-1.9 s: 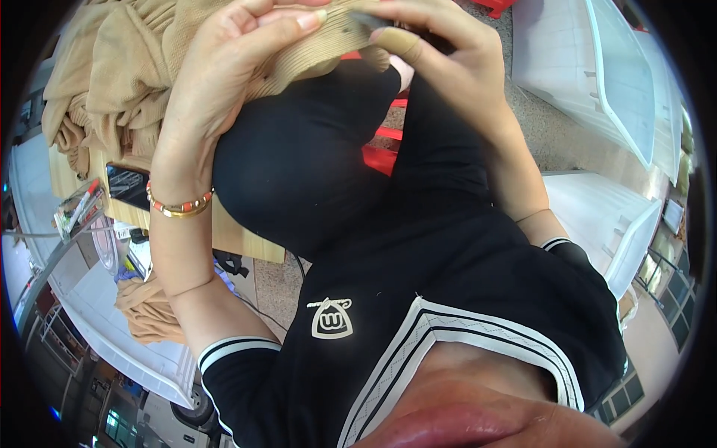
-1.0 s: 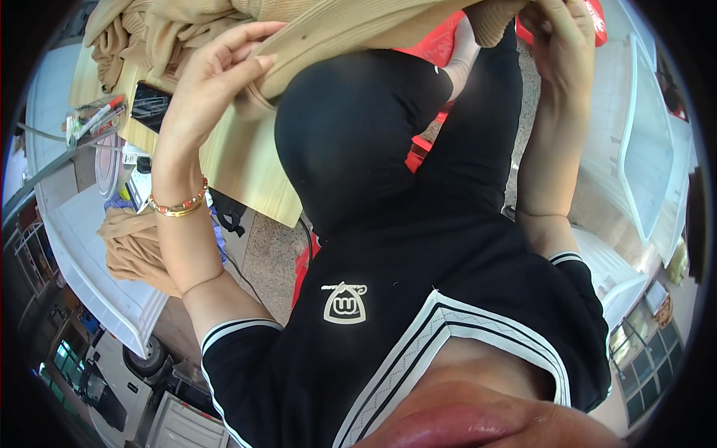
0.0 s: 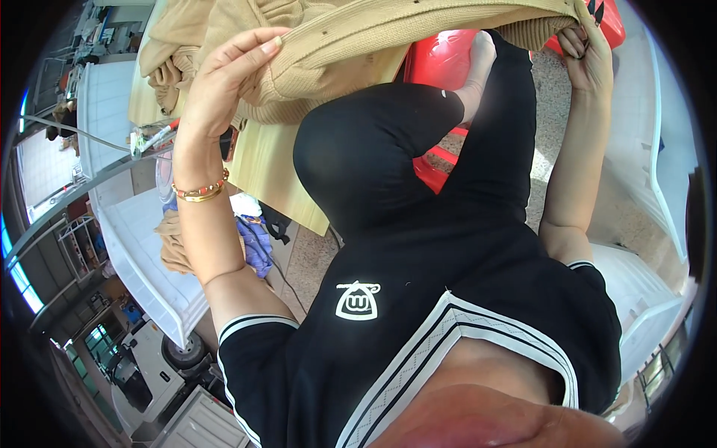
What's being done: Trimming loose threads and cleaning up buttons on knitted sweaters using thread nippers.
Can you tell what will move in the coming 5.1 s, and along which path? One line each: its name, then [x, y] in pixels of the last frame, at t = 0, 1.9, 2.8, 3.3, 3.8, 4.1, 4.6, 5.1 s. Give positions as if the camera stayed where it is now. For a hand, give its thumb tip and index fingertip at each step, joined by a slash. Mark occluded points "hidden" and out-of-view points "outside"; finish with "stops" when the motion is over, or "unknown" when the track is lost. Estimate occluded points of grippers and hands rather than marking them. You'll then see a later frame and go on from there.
tan knitted cardigan: [358, 39] outside outside [552, 196] hidden hidden hidden hidden
tan knitted cardigan: hidden hidden outside outside outside outside outside [226, 31]
metal thread nippers: [596, 13] hidden hidden hidden hidden hidden [532, 59] [498, 55]
left hand: [273, 37]/[290, 29] [118, 73]/[106, 59] unknown

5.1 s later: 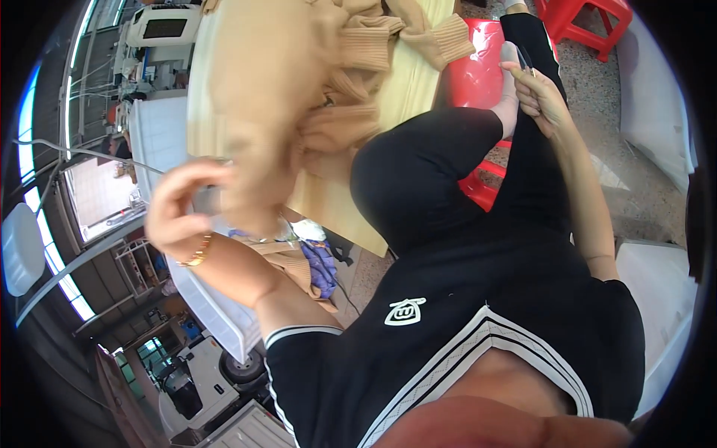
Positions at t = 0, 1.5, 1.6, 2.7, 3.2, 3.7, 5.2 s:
tan knitted cardigan: [269, 95] [303, 87] [323, 69] [306, 100] [319, 110] [297, 87] [345, 141]
metal thread nippers: [524, 67] [437, 68] [478, 74] [455, 75] [450, 64] [441, 47] [511, 75]
left hand: [207, 229]/[219, 165] [231, 128]/[229, 112] [246, 123]/[242, 105] [391, 78]/[410, 64] [369, 138]/[354, 111] [335, 109]/[342, 92] [310, 177]/[318, 162]
right hand: [515, 70]/[503, 65] [425, 92]/[412, 78] [463, 93]/[454, 83] [423, 104]/[411, 50] [421, 72]/[412, 69] [405, 48]/[407, 55] [521, 87]/[525, 104]

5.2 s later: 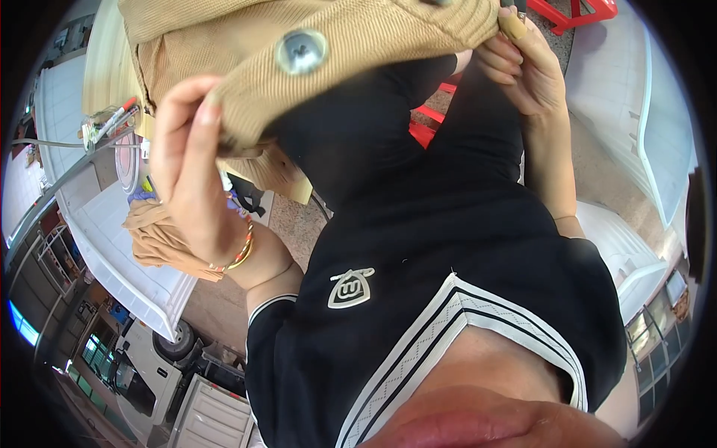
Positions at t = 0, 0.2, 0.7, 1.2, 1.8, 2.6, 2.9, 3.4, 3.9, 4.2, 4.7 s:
tan knitted cardigan: [269, 50] [272, 64] [282, 4] outside outside outside outside outside outside outside outside
metal thread nippers: [515, 9] [486, 22] [471, 39] [446, 49] [432, 52] [450, 41] [444, 35] [454, 18] [415, 13] [396, 10] [409, 8]
left hand: [217, 92]/[231, 71] [250, 112]/[251, 94] [333, 41]/[340, 22] [372, 57]/[363, 30] [374, 48]/[369, 38] [379, 13]/[384, 14] [370, 15]/[373, 7] outside outside outside outside
right hand: [525, 24]/[522, 42] [472, 26]/[473, 38] [449, 40]/[441, 35] [409, 65]/[401, 31] [418, 51]/[407, 28] [422, 38]/[404, 22] [420, 35]/[410, 11] [399, 12]/outside [414, 34]/outside [403, 27]/outside [410, 13]/outside

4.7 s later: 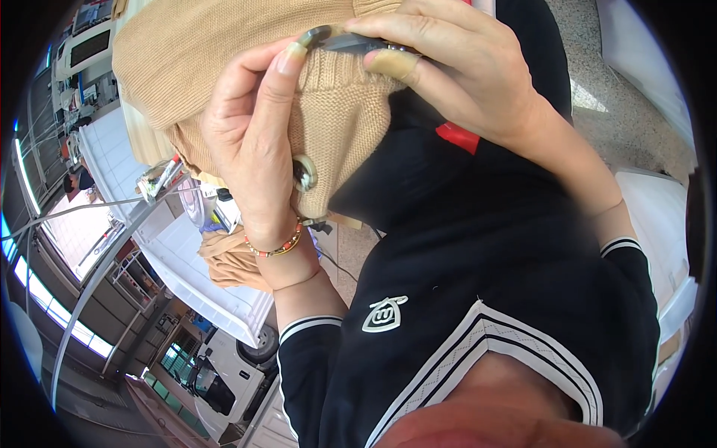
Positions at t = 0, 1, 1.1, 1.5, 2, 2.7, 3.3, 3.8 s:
tan knitted cardigan: [207, 56] [206, 67] [210, 60] [208, 63] [203, 68] [277, 157] [249, 164] [249, 165]
metal thread nippers: [364, 45] [358, 49] [365, 44] [364, 48] [355, 47] [378, 56] [315, 150] [317, 156]
left hand: [291, 51]/[297, 33] [289, 57]/[295, 38] [293, 53]/[298, 34] [291, 54]/[296, 36] [291, 55]/[296, 41] [246, 176]/[241, 156] [303, 172]/[284, 167] [317, 175]/[293, 174]
right hand: [372, 47]/[363, 19] [381, 64]/[363, 19] [372, 49]/[360, 15] [373, 60]/[358, 26] [375, 58]/[354, 34] [384, 78]/[359, 41] [347, 161]/[306, 128] [338, 163]/[299, 135]

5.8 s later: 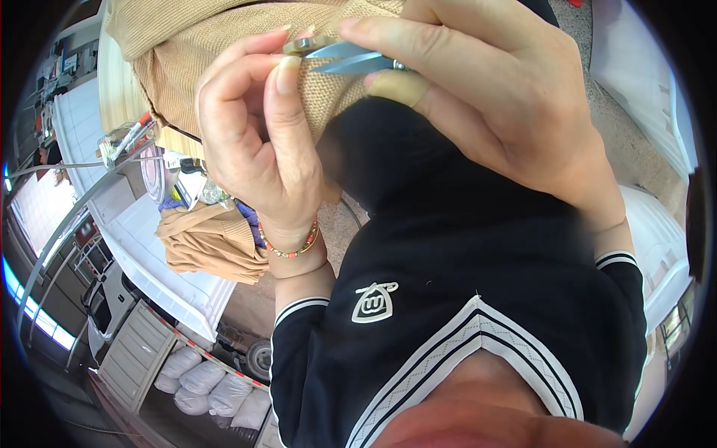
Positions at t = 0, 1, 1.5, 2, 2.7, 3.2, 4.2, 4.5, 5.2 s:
tan knitted cardigan: [213, 39] [248, 64] [238, 89] [218, 34] outside outside [188, 26] [190, 28] [251, 48]
metal thread nippers: [361, 59] [387, 32] outside outside outside outside [374, 18] [402, 7] [464, 72]
left hand: [283, 64]/[274, 51] [191, 141]/[174, 118] [227, 156]/[215, 134] [229, 85]/[213, 65] [262, 25]/outside [252, 30]/outside [269, 21]/outside [287, 36]/[330, 14] [327, 68]/[336, 50]
right hand: [421, 77]/[393, 25] [405, 58]/[376, 0] [375, 10]/outside outside outside outside [359, 50]/[335, 22] [360, 30]/[358, 20] [447, 95]/[419, 31]

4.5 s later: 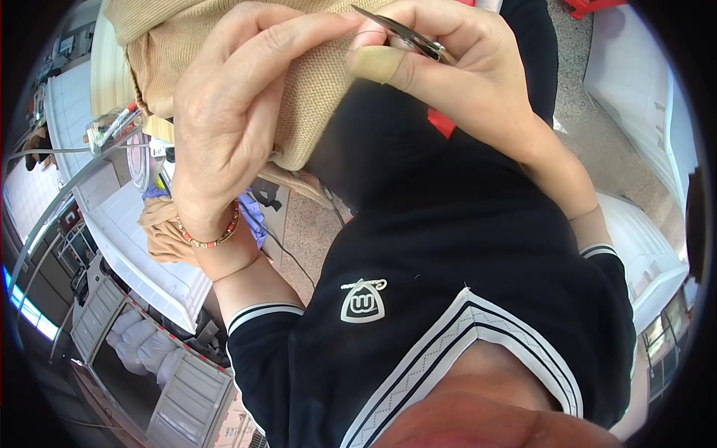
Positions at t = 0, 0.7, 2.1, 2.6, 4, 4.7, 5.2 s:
tan knitted cardigan: [190, 39] [251, 69] [298, 195] [339, 228] [390, 283] [429, 326] [434, 243]
metal thread nippers: [406, 35] [456, 114] [401, 238] [397, 239] [503, 274] [514, 270] [521, 267]
left hand: [287, 53]/[333, 32] [324, 91]/[335, 73] [329, 184]/[328, 177] [318, 237]/[313, 216] [341, 290]/[343, 270] [385, 351]/[388, 338] [454, 268]/[468, 254]
right hand: [361, 54]/[360, 43] [436, 135]/[419, 70] [427, 248]/[412, 216] [431, 254]/[406, 229] [459, 281]/[474, 256] [612, 263]/[611, 257] [496, 275]/[510, 260]

